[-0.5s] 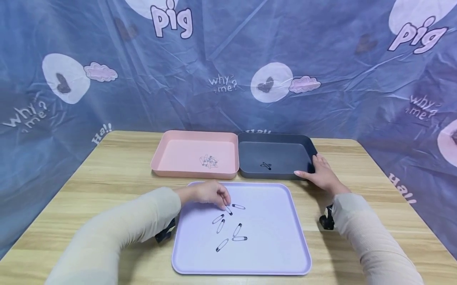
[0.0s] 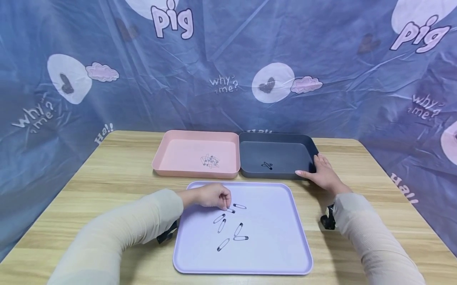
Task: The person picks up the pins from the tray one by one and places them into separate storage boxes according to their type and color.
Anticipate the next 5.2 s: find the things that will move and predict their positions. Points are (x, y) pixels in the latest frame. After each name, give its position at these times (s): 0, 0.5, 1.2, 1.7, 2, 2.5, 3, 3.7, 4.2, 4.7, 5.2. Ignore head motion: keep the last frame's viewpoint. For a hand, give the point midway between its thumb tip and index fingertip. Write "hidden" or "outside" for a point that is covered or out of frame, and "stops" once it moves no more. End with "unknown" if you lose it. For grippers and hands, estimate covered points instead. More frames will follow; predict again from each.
black safety pin: (230, 211) (235, 208) (251, 183) (256, 167) (260, 161) (268, 159) (275, 164) (269, 167) stops
left hand: (231, 211) (235, 208) (254, 184) (258, 169) (262, 163) (270, 160) (278, 162) (274, 159) (276, 154) (274, 159) (272, 167)

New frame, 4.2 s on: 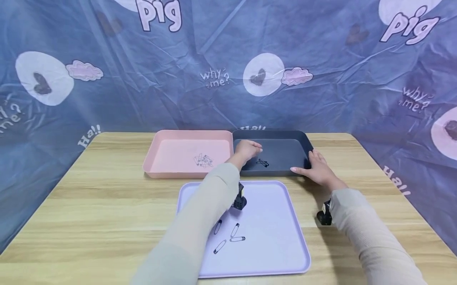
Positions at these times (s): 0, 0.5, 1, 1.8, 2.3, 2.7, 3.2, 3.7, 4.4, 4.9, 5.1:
black safety pin: (235, 205) (235, 205) (235, 205) (235, 205) (235, 205) (235, 205) (236, 205) (237, 207) (244, 199) (252, 180) (256, 172)
left hand: (268, 149) (266, 153) (264, 162) (253, 179) (247, 192) (243, 199) (238, 208) (237, 209) (244, 200) (254, 181) (258, 173)

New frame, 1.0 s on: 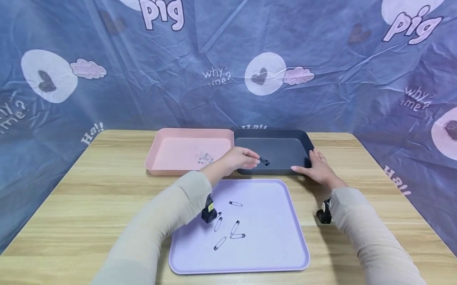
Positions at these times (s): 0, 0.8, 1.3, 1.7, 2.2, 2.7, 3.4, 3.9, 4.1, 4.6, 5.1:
black safety pin: (236, 203) (236, 203) (236, 203) (236, 203) (237, 203) (237, 205) (245, 197) (254, 178) (257, 170) (259, 160) (261, 154)
left hand: (264, 160) (254, 177) (248, 190) (243, 197) (239, 206) (238, 207) (245, 198) (255, 180) (258, 171) (261, 158) (263, 152)

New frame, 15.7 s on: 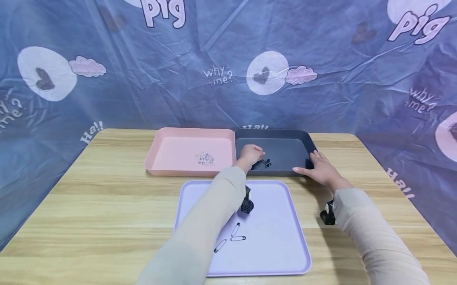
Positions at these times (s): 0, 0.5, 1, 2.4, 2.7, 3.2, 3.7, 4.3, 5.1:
black safety pin: (218, 226) (218, 226) (218, 226) (218, 226) (218, 226) (218, 226) (217, 228) (218, 231) (224, 216)
left hand: (269, 152) (267, 153) (264, 160) (239, 200) (234, 210) (228, 220) (224, 226) (223, 229) (226, 217)

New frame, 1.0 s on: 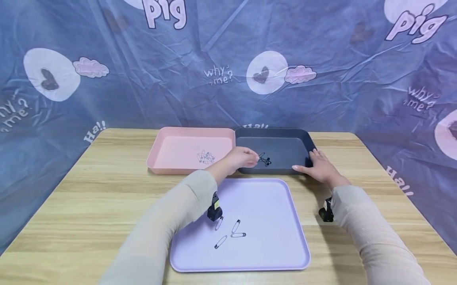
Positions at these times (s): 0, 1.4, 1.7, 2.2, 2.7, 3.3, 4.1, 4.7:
black safety pin: (219, 223) (219, 223) (219, 223) (219, 223) (217, 224) (218, 228) (225, 213) (234, 188)
left hand: (263, 159) (239, 198) (235, 207) (228, 217) (224, 223) (224, 226) (226, 214) (235, 189)

